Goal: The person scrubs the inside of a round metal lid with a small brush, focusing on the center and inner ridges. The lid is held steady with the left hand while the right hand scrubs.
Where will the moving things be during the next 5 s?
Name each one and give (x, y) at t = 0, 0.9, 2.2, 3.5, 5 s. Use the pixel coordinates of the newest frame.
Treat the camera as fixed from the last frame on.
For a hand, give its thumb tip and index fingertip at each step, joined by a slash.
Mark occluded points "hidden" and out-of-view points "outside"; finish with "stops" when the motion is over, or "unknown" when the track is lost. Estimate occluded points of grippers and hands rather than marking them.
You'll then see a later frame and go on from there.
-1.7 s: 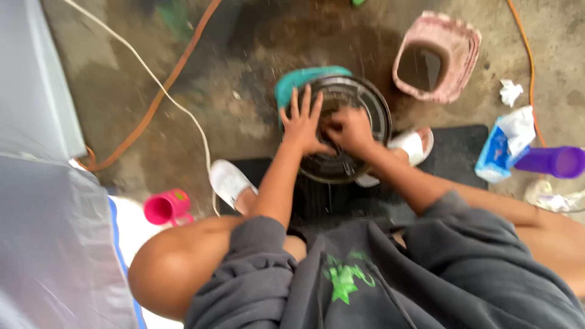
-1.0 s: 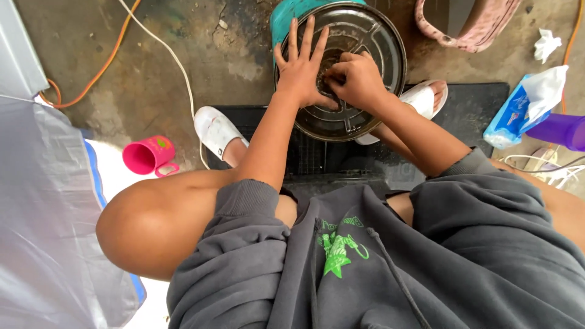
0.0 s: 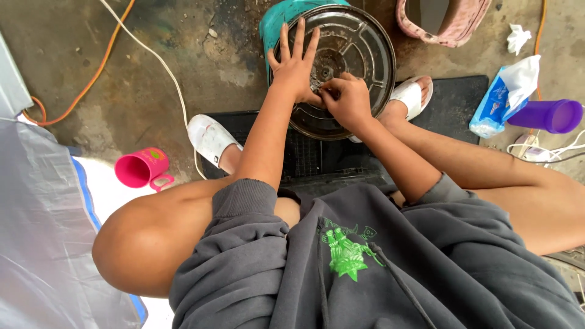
small dark scrubbing brush: (329, 93) (330, 93) (324, 97) (317, 80) (320, 79)
left hand: (321, 101)/(317, 29) (315, 96)/(321, 30) (313, 103)/(313, 35) (396, 145)/(433, 108) (299, 66)/(270, 30)
right hand: (325, 93)/(325, 88) (323, 90)/(322, 90) (317, 96)/(323, 95) (315, 83)/(320, 83) (314, 77)/(318, 77)

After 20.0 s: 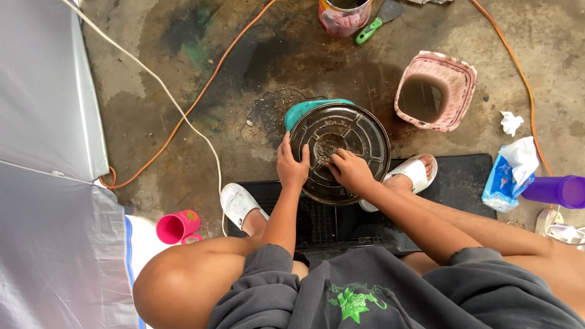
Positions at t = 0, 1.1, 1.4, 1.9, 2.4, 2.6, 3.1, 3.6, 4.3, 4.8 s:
small dark scrubbing brush: (330, 164) (323, 157) (326, 159) (326, 159) (331, 165) (324, 158) (327, 160) (329, 161) (325, 163) (352, 127)
left hand: (305, 145)/(286, 131) (304, 146)/(286, 132) (305, 146)/(287, 132) (305, 146)/(287, 132) (305, 146)/(287, 133) (305, 146)/(287, 133) (305, 146)/(287, 133) (305, 145)/(287, 131) (304, 147)/(285, 134) (298, 151)/(278, 141)
right hand: (327, 162)/(333, 164) (321, 156)/(326, 158) (325, 160)/(330, 161) (324, 160)/(330, 160) (327, 163)/(333, 165) (324, 159)/(329, 161) (326, 162)/(330, 162) (326, 160)/(331, 161) (322, 161)/(329, 161) (352, 133)/(354, 128)

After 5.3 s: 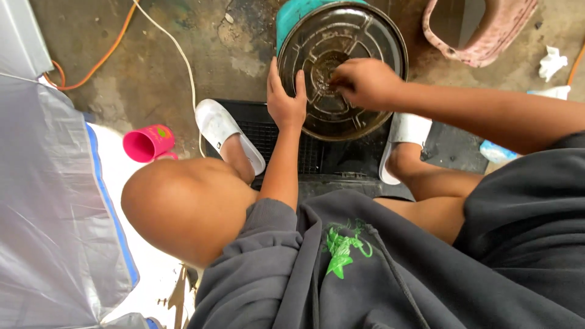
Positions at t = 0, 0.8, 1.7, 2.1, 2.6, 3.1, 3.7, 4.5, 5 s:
round metal lid: (342, 71) (334, 82) (339, 86) (337, 86) (336, 84) (340, 86) (339, 86) stops
small dark scrubbing brush: (338, 86) (321, 72) (319, 62) (321, 53) (311, 66) (314, 75) (316, 63) (317, 65) (313, 74)
left hand: (300, 74)/(274, 60) (294, 79)/(268, 66) (297, 82)/(271, 69) (289, 83)/(270, 71) stops
right hand: (342, 89)/(338, 82) (317, 73)/(322, 71) (325, 65)/(319, 61) (319, 63)/(314, 61) (319, 73)/(316, 71) (318, 75)/(319, 72) (320, 73)/(321, 68) (316, 76)/(317, 70) (317, 77)/(316, 74)

